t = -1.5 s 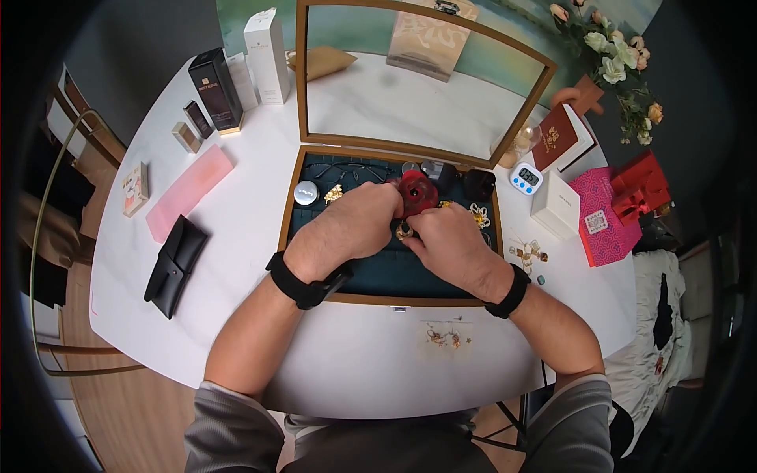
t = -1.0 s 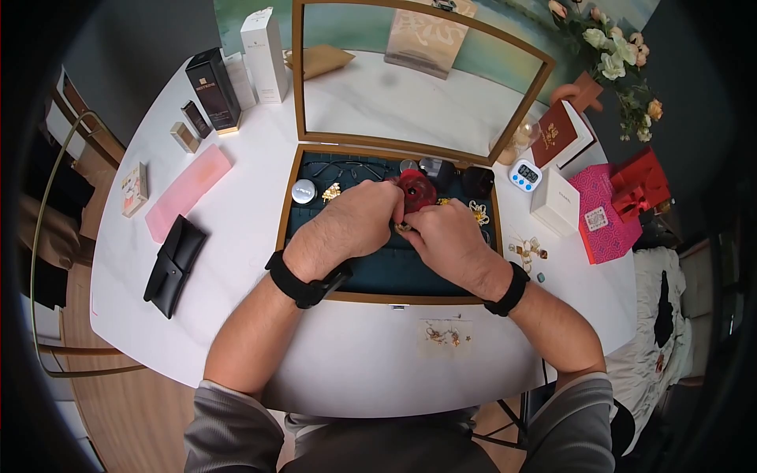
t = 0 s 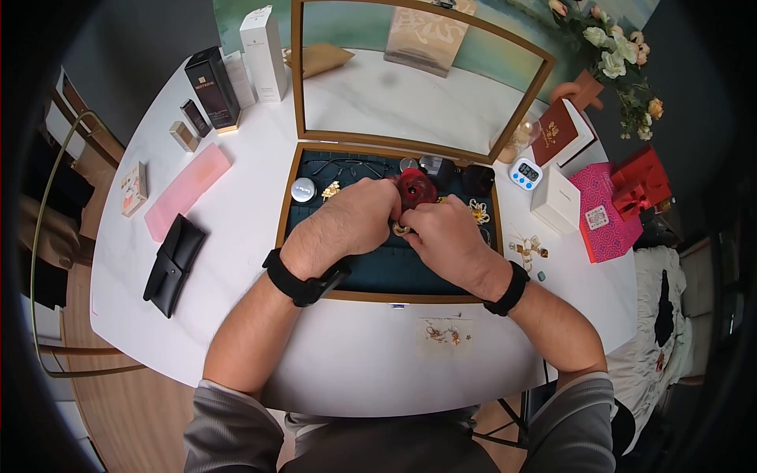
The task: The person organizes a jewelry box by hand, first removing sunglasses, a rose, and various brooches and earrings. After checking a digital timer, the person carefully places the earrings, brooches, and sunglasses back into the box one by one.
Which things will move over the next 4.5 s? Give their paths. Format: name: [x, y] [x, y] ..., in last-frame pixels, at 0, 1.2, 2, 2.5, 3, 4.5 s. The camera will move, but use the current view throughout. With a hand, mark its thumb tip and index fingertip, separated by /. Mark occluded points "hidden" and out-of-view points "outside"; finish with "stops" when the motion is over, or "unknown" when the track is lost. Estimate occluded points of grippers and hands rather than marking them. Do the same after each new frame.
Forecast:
gold crescent hoop earring: hidden hidden [515, 286] [515, 286] [512, 286] [408, 240]
left hand: [373, 216]/[391, 219] [374, 207]/[388, 210] [353, 205]/[370, 202] [377, 223]/[383, 222] [372, 220]/[378, 214] [348, 197]/[359, 195]
right hand: [411, 234]/[410, 231] [410, 237]/[409, 231] [539, 232]/[543, 226] [558, 260]/[556, 258] [518, 295]/[521, 295] [419, 247]/[421, 237]

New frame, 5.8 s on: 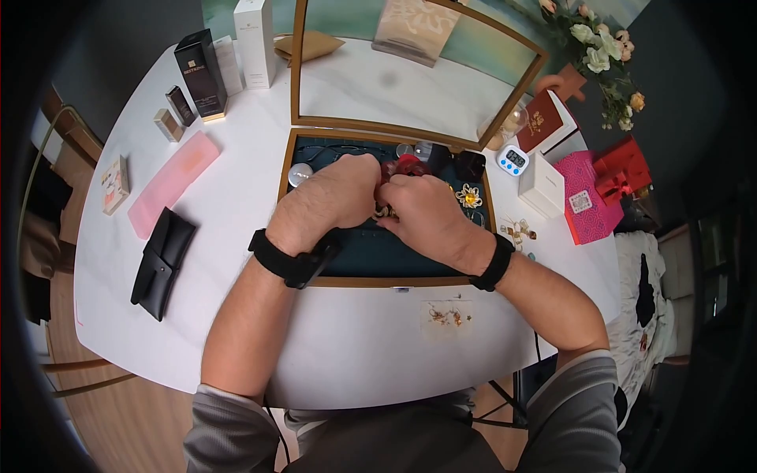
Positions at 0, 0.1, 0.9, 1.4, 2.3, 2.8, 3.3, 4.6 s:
left hand: [362, 200]/[367, 198] [362, 200]/[367, 198] [368, 208]/[375, 201] [380, 195]/[378, 196] [379, 198]/[376, 195] [386, 191]/[381, 188] [387, 191]/[379, 190] [369, 181]/[369, 183]
right hand: [385, 222]/[387, 203] [391, 218]/[394, 199] [415, 220]/[413, 212] [407, 224]/[409, 221] [413, 224]/[410, 220] [405, 221]/[410, 220] [403, 225]/[408, 219] [434, 197]/[448, 190]

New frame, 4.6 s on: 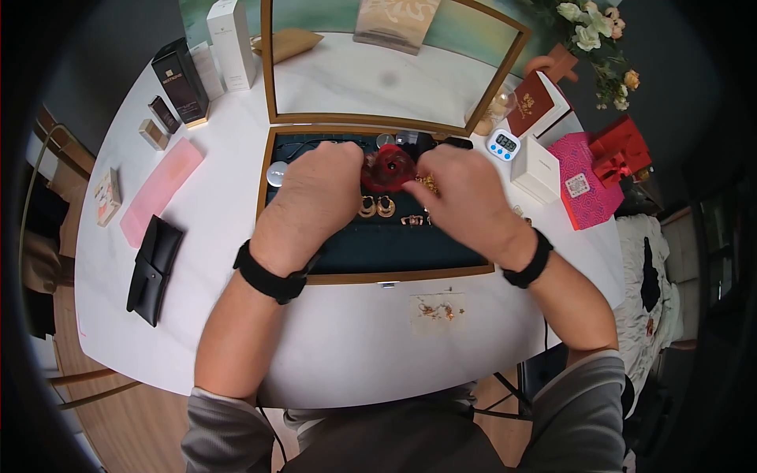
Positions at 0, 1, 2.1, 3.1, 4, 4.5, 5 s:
gold square pendant earring: [503, 218] [503, 218] [529, 213] [453, 200] [443, 187] [438, 182] [441, 180]
left hand: [346, 175]/[347, 176] [329, 162]/[338, 153] [372, 174]/[383, 162] [431, 208]/[438, 199] [434, 204]/[446, 187] [431, 196]/[438, 179] [430, 188]/[430, 185]
right hand: [415, 187]/[428, 178] [510, 229]/[516, 224] [534, 202]/[528, 197] [463, 177]/[456, 169] [473, 175]/[467, 167] [467, 175]/[465, 167] [459, 181]/[456, 168]

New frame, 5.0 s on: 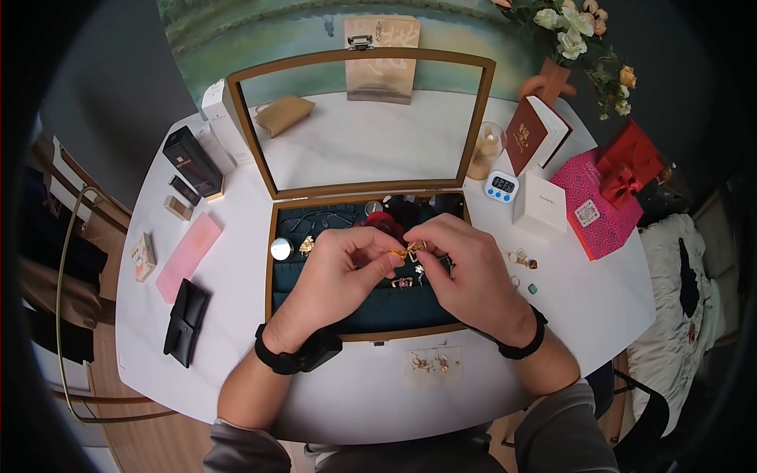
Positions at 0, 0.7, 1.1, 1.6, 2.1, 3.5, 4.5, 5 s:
gold square pendant earring: [403, 253] [405, 257] [404, 252] [395, 256] [330, 256] hidden [332, 279] [334, 280]
left hand: [398, 260]/[400, 256] [398, 253]/[401, 252] [402, 262]/[405, 247] [393, 249]/[390, 247] [324, 247]/[319, 249] [327, 265]/[329, 265] [327, 269]/[321, 266] [335, 270]/[338, 266]
right hand: [422, 252]/[415, 242] [415, 255]/[417, 247] [414, 252]/[416, 249] [412, 255]/[406, 247] [427, 249]/[425, 239] [440, 248]/[442, 235] [438, 252]/[440, 242] [432, 256]/[435, 246]

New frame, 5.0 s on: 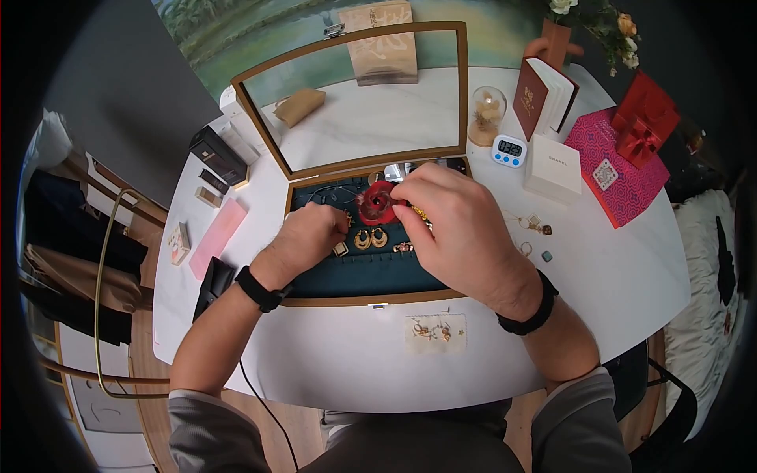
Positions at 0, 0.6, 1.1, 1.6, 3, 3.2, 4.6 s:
left hand: [340, 238]/[343, 234] [333, 238]/[340, 232] [337, 240]/[339, 236] [334, 239]/[334, 234] [344, 234]/[342, 228] [346, 236]/[342, 228] [361, 251]/[361, 233]

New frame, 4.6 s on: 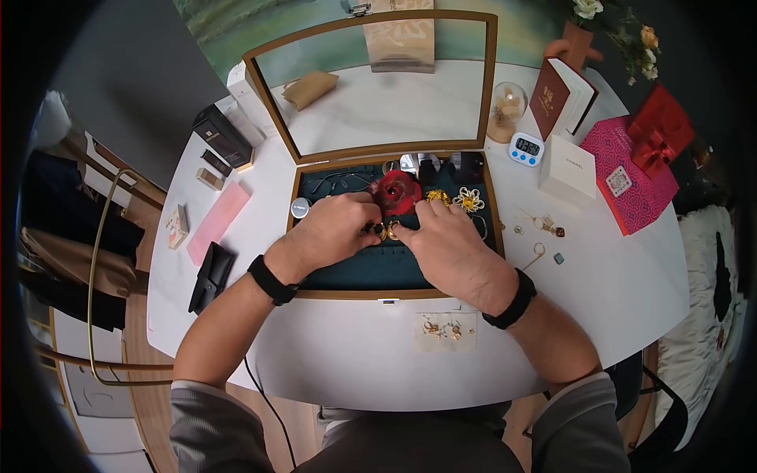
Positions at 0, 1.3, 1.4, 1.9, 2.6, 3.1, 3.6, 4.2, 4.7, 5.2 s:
thin gold ring earring with long bar: [539, 250] [539, 250] [539, 250] [539, 250] [539, 250] [539, 250] [539, 250] [551, 242] [405, 230] [363, 198]
left hand: [373, 243]/[373, 224] [355, 239]/[354, 229] [353, 240]/[349, 230] [354, 238]/[346, 233] [335, 227]/[335, 226] [337, 229]/[336, 211] [324, 234]/[324, 215] [323, 236]/[324, 218] [400, 266]/[399, 252] [352, 219]/[366, 215]
right hand: [417, 240]/[400, 228] [425, 234]/[420, 219] [425, 234]/[421, 219] [423, 237]/[422, 219] [425, 236]/[422, 215] [526, 186]/[519, 172] [555, 254]/[548, 247] [558, 249]/[557, 245] [421, 228]/[416, 222] [380, 212]/[342, 178]

